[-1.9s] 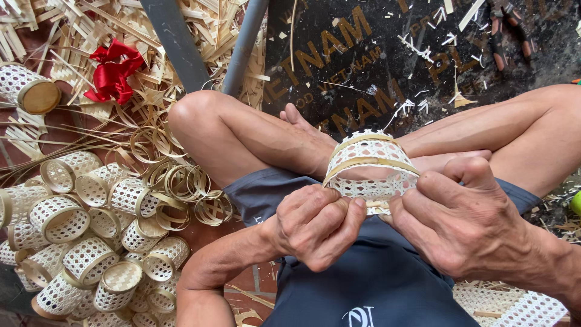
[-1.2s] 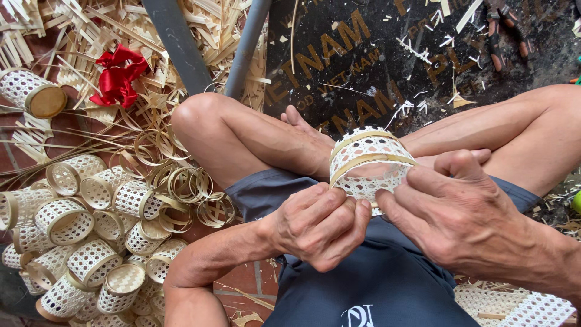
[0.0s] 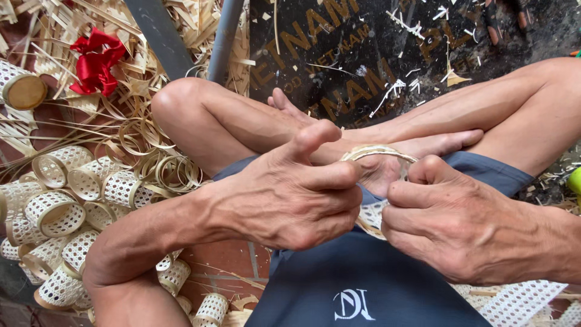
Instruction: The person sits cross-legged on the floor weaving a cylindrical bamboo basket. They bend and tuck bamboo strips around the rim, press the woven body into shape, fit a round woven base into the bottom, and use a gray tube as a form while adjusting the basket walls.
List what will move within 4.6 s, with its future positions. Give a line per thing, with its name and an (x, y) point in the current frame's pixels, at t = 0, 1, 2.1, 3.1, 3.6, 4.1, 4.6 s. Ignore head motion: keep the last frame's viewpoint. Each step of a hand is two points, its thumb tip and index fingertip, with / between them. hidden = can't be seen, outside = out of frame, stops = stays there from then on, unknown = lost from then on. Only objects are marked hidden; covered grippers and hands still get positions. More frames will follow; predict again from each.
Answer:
left hand: (325, 222)/(337, 208) (342, 156)/(338, 145) (326, 152)/(335, 141) (327, 168)/(342, 159) (333, 174)/(338, 166) (437, 110)/(440, 85) (341, 78)/(347, 77)
right hand: (419, 251)/(392, 228) (361, 160)/(360, 153) (354, 151)/(359, 146) (371, 176)/(344, 163) (375, 179)/(349, 159) (485, 54)/(493, 29) (397, 74)/(396, 57)

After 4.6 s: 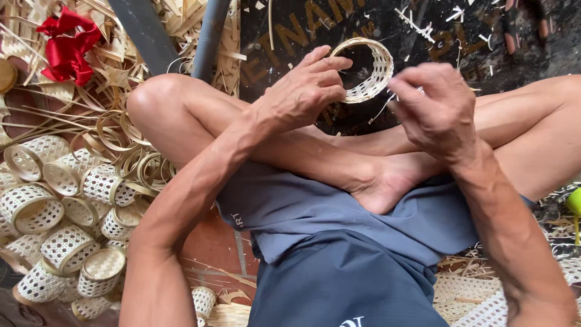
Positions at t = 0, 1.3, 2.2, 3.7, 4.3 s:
left hand: (333, 98)/(340, 98) (339, 20)/(344, 4) (342, 16)/outside (339, 6)/outside (338, 15)/outside
right hand: (394, 103)/(394, 86) (371, 1)/outside outside outside outside

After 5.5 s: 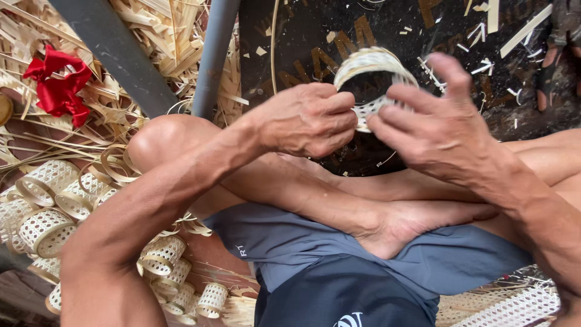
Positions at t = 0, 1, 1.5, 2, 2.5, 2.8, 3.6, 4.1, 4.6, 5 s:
left hand: (335, 138)/(338, 124) (341, 126)/(345, 109) (328, 130)/(336, 112) (334, 144)/(348, 131) (330, 154)/(339, 132) (340, 161)/(355, 144) (354, 273)/(351, 272) (364, 264)/(360, 258) (349, 179)/(354, 172) (354, 185)/(356, 172)
right hand: (388, 131)/(380, 120) (388, 140)/(385, 129) (364, 143)/(370, 132) (366, 143)/(384, 147) (370, 181)/(382, 163) (370, 160)/(383, 168) (381, 287)/(389, 285) (388, 271)/(395, 266) (395, 195)/(395, 191) (397, 188)/(394, 177)

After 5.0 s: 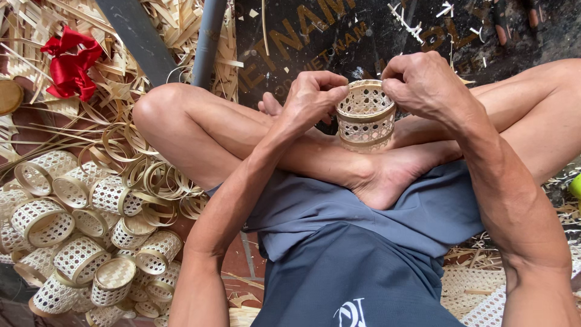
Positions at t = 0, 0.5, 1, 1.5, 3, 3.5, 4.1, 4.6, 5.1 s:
left hand: (345, 87)/(346, 82) (343, 93)/(357, 83) (335, 105)/(360, 93) (351, 101)/(346, 99) (310, 177)/(305, 177) (319, 56)/(319, 51) (327, 70)/(319, 47) stops
right hand: (386, 79)/(383, 78) (377, 85)/(386, 85) (377, 95)/(387, 96) (370, 107)/(378, 108) (406, 157)/(404, 147) (379, 59)/(383, 51) (372, 64)/(377, 51) (371, 68)/(380, 50) (366, 72)/(375, 52)

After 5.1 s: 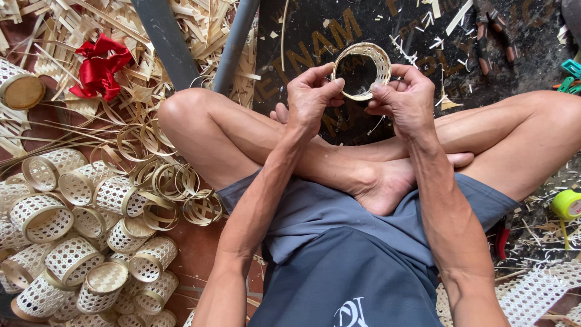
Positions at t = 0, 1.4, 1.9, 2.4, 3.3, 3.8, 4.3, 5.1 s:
round woven bamboo base: hidden hidden outside (361, 57) (363, 60) (368, 56) (369, 54) (373, 52)
left hand: (342, 78)/(336, 61) (320, 6)/outside (321, 21)/(323, 15) (336, 44)/(341, 32) (346, 70)/(339, 46) (352, 68)/(343, 45) stops

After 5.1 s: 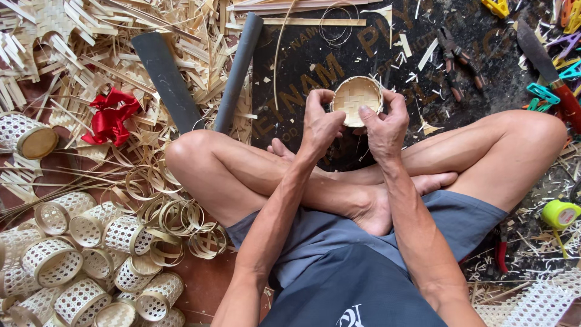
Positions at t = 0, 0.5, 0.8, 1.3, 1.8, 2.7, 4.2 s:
round woven bamboo base: (358, 102) (370, 104) (330, 138) (319, 150) (315, 157) (319, 163) (350, 177)
left hand: (340, 116)/(332, 98) (311, 115)/(306, 110) (288, 145)/(292, 133) (281, 151)/(285, 142) (280, 156)/(280, 149) (280, 167)/(294, 147) (338, 173)/(333, 165)
right hand: (363, 105)/(376, 92) (377, 105)/(377, 89) (336, 125)/(330, 113) (327, 134)/(322, 122) (324, 140)/(318, 127) (330, 145)/(323, 135) (361, 179)/(370, 165)

